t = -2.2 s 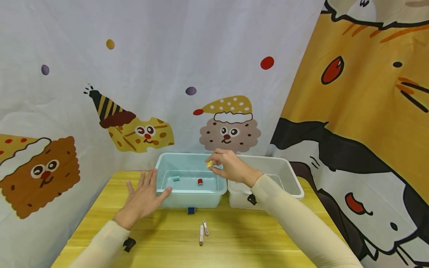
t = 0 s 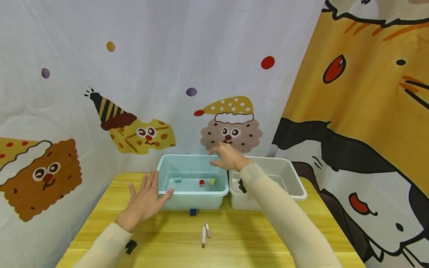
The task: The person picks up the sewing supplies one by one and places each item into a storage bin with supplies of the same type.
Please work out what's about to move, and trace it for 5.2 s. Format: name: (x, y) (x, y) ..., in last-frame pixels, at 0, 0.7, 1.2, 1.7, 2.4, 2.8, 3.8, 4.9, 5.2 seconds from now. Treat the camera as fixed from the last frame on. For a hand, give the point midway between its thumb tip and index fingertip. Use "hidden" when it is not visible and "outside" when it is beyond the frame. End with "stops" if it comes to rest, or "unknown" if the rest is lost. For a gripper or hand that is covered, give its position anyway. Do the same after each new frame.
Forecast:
right hand: (210, 160) (212, 162) (212, 166) (213, 174) (212, 192) (212, 201) (210, 222) (209, 229) (208, 228)

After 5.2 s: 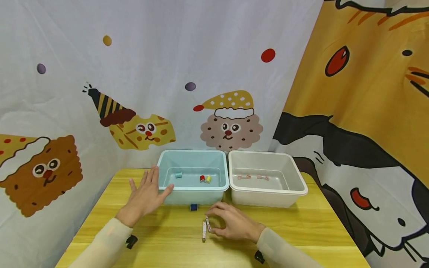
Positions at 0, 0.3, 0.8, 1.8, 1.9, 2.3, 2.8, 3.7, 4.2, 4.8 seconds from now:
small pink-white needle tube: (208, 225) (208, 225) (209, 224) (209, 225) (209, 225) (209, 224) (210, 223) (212, 220) (217, 213) (226, 199)
right hand: (209, 224) (208, 225) (207, 226) (206, 228) (206, 228) (208, 226) (209, 225) (211, 221) (216, 214) (225, 200)

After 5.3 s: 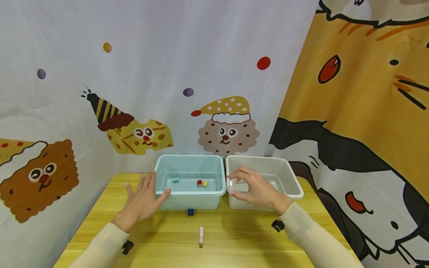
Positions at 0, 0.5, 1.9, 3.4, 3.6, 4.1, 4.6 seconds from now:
small pink-white needle tube: (231, 186) (236, 173) (236, 161) (233, 185) stops
right hand: (230, 187) (235, 174) (235, 160) (234, 167) (234, 170) (232, 179) (230, 191)

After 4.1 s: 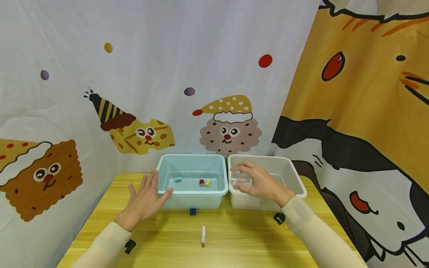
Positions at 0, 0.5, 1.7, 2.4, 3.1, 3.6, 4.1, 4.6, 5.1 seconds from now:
small pink-white needle tube: (203, 236) (203, 236) (203, 236) (203, 236) (203, 236) (203, 236) (202, 236) (203, 232) (206, 225)
right hand: (234, 179) (231, 190) (215, 223) (206, 236) (201, 239) (201, 240) (201, 239) (202, 236) (206, 228)

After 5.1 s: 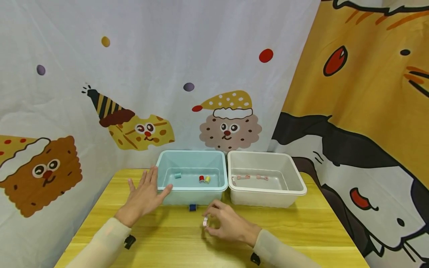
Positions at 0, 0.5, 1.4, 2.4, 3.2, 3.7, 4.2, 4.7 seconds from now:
small pink-white needle tube: (205, 222) (208, 216) (222, 194) (239, 175) (250, 164) (258, 160) (265, 158) (270, 158)
right hand: (205, 225) (208, 219) (222, 196) (238, 177) (250, 166) (258, 163) (265, 161) (270, 160)

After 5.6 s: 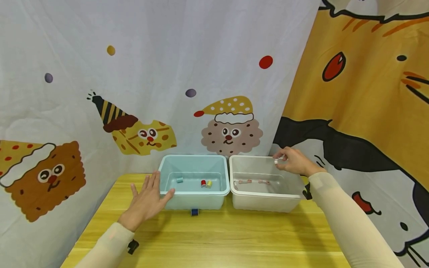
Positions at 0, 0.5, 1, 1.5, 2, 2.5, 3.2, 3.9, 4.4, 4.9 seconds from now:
small pink-white needle tube: (276, 162) (268, 187) stops
right hand: (276, 163) (279, 164) (275, 164) (270, 165) (263, 166) (255, 170) (247, 178) (241, 184) (237, 187) (231, 194)

